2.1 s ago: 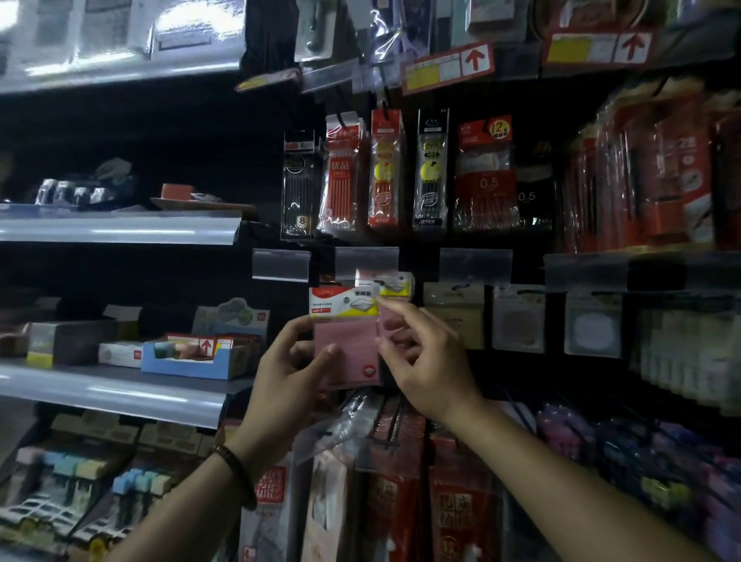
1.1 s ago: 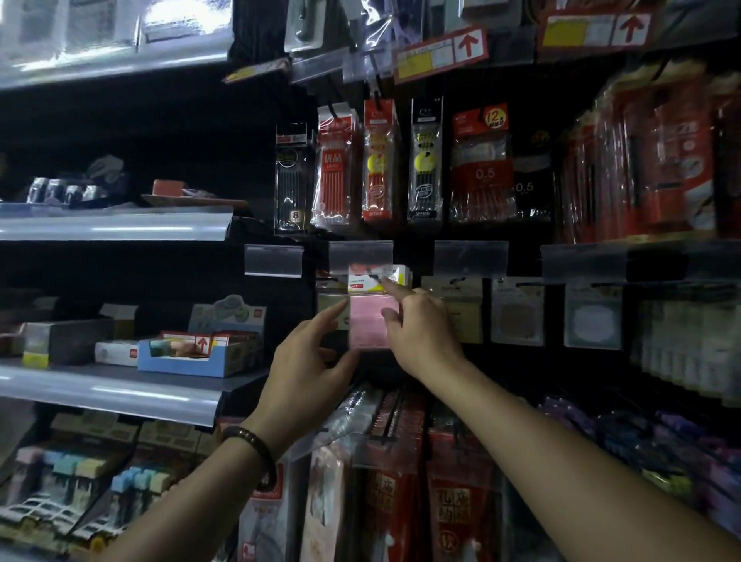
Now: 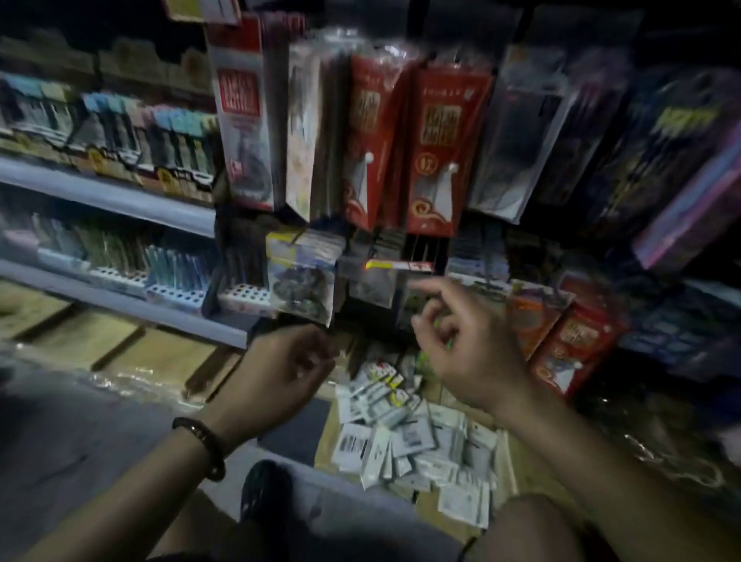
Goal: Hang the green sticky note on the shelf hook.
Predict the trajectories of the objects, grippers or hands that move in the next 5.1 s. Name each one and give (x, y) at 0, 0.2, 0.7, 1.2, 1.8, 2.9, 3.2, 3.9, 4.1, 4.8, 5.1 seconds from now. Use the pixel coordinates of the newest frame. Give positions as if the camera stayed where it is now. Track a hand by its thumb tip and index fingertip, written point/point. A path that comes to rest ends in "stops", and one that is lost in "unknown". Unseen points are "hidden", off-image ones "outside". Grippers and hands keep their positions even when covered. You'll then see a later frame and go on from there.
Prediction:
green sticky note pack: hidden hidden hidden hidden hidden (362, 367) (349, 372) (358, 310) (348, 232) outside outside
green sticky note pack: hidden hidden hidden hidden hidden (352, 368) (339, 370) (316, 295) (286, 212) outside outside
left hand: (328, 367)/(332, 363) (321, 411)/(327, 406) (324, 410)/(327, 408) (319, 411)/(322, 415) (327, 415)/(330, 416) (336, 381)/(345, 404) (354, 380)/(373, 387) (354, 322)/(343, 303) (315, 247)/(317, 230) outside outside
right hand: (414, 323)/(409, 301) (398, 396)/(393, 387) (366, 403)/(367, 377) (361, 401)/(367, 375) (351, 413)/(369, 377) (353, 391)/(373, 356) (342, 405)/(357, 363) (367, 313)/(388, 320) (367, 239)/(390, 202) outside outside

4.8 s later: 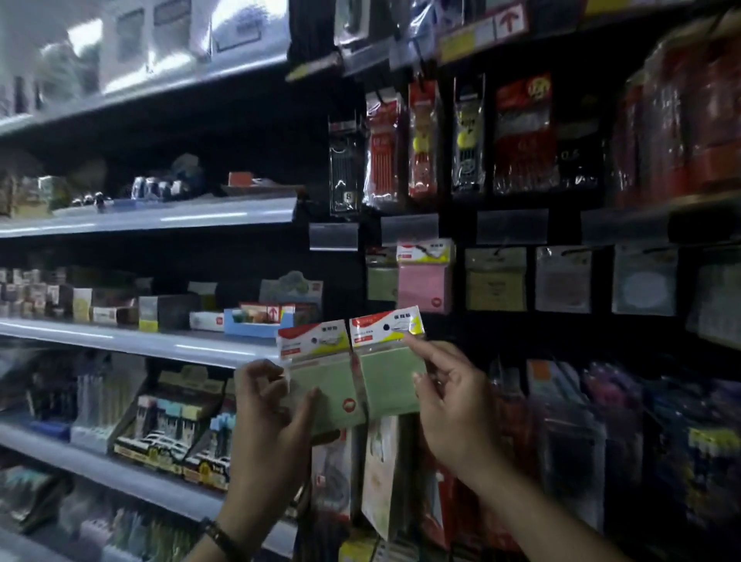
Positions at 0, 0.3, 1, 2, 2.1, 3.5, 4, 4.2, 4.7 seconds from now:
green sticky note pack: (389, 363) (357, 312) (340, 271) (362, 260) (362, 260) hidden hidden hidden hidden
green sticky note pack: (321, 378) (296, 341) (299, 325) (319, 311) (325, 309) (350, 283) (358, 279) stops
left hand: (312, 392)/(287, 370) (289, 360)/(282, 322) (295, 336)/(285, 305) (314, 321)/(305, 295) (319, 320)/(310, 294) (329, 326)/(317, 276) (324, 376)/(322, 346) (332, 479)/(332, 463) outside
right hand: (416, 374)/(401, 335) (385, 321)/(368, 287) (372, 284)/(358, 253) (350, 295)/(351, 272) (344, 309)/(356, 269) (377, 282)/(369, 252) (376, 316)/(371, 309) (399, 418)/(395, 423) outside

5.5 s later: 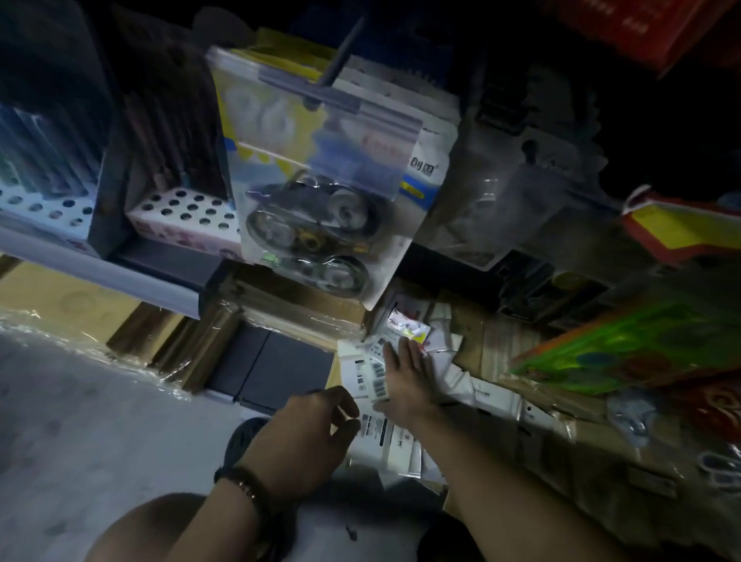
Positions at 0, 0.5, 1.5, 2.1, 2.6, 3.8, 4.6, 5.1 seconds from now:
green sticky note pack: hidden (395, 340) (429, 414) hidden hidden hidden hidden hidden
left hand: (356, 415)/(357, 411) (349, 426)/(348, 419) (412, 447)/(414, 421) unknown
right hand: (373, 402)/(390, 339) (402, 364)/(396, 341) (426, 459)/(434, 439) unknown

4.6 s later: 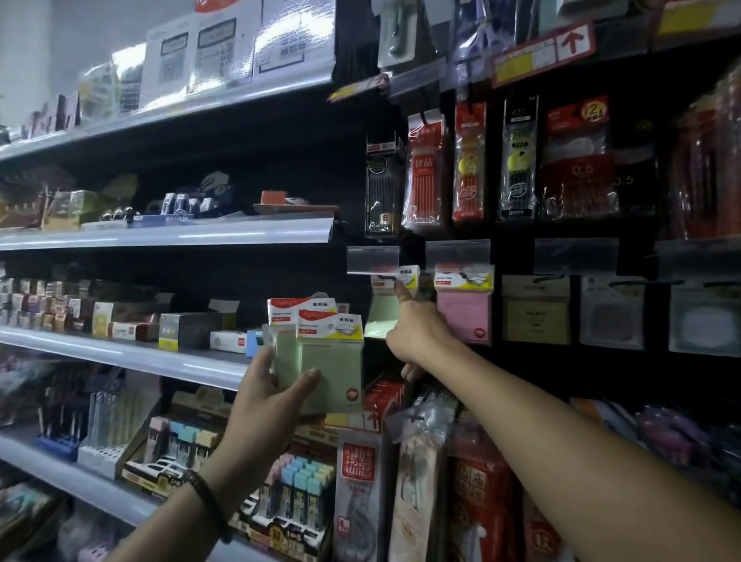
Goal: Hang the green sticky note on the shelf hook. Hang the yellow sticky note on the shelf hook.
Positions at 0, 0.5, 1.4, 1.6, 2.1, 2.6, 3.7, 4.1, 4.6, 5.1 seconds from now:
green sticky note pack: (331, 362) (345, 352) (381, 299) (381, 303) (388, 304) (395, 296) hidden hidden hidden hidden
green sticky note pack: (285, 345) (300, 344) (289, 349) (291, 346) (319, 341) (347, 340) (385, 308) (386, 305) (397, 307) (397, 307)
left hand: (314, 373)/(306, 344) (334, 369)/(326, 342) (276, 362)/(284, 341) (278, 359)/(286, 337) (305, 355)/(314, 335) (334, 352)/(341, 338) (352, 368)/(345, 333) (357, 381)/(351, 345) outside outside
right hand: (408, 335)/(402, 275) (370, 369)/(361, 320) (404, 317)/(396, 276) (400, 320)/(391, 275) (408, 326)/(403, 275) (364, 349)/(363, 307) (401, 312)/(396, 274) (413, 326)/(407, 297) outside/(517, 560) outside

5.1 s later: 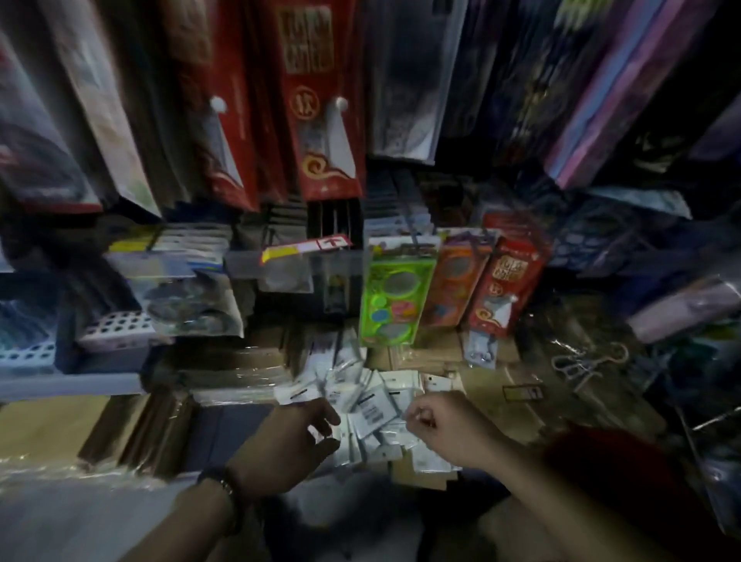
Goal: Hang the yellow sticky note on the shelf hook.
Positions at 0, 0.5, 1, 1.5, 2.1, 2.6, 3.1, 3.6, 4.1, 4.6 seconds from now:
yellow sticky note pack: (373, 410) (373, 410) (372, 412) (388, 394) (368, 391) (395, 409) (429, 328) outside outside outside
yellow sticky note pack: hidden hidden hidden hidden (357, 392) (364, 406) (350, 324) outside hidden hidden
left hand: (338, 441)/(339, 427) (363, 435)/(367, 434) (363, 439)/(366, 431) (356, 430)/(359, 424) (391, 390)/(391, 411) (386, 421)/(383, 401) (405, 361)/(384, 319) outside unknown
right hand: (406, 421)/(404, 421) (381, 410)/(421, 396) (384, 422)/(414, 408) (401, 401)/(422, 389) (377, 407)/(372, 403) (413, 421)/(406, 390) (462, 337)/(455, 295) outside unknown

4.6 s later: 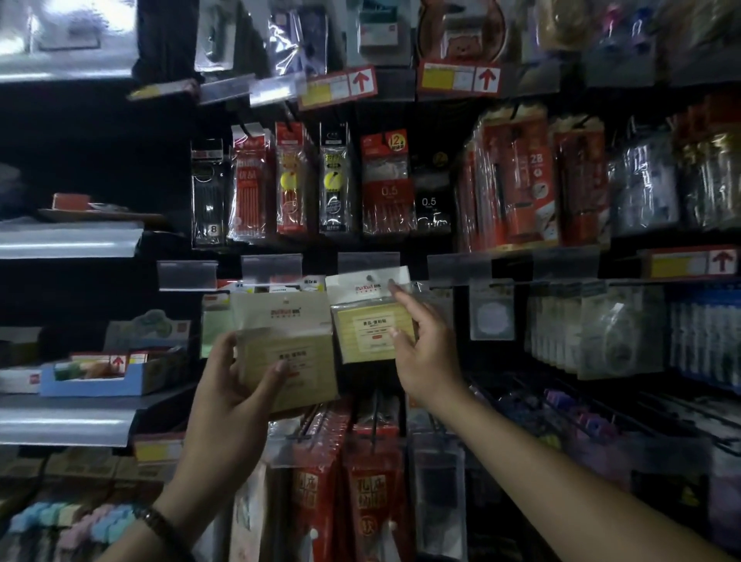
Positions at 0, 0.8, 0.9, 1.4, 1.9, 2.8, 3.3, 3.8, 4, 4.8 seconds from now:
yellow sticky note pack: (286, 351) (321, 352) (325, 352) (368, 333) (371, 321) (375, 321) hidden hidden hidden hidden
left hand: (279, 367)/(267, 334) (313, 364)/(286, 318) (318, 363)/(290, 318) (353, 348)/(320, 293) (352, 342)/(342, 292) (377, 467)/(379, 447) outside outside outside outside
right hand: (398, 330)/(393, 285) (388, 327)/(389, 290) (396, 321)/(396, 293) (389, 337)/(394, 299) (390, 318)/(396, 285) (424, 376)/(421, 356) outside outside outside outside

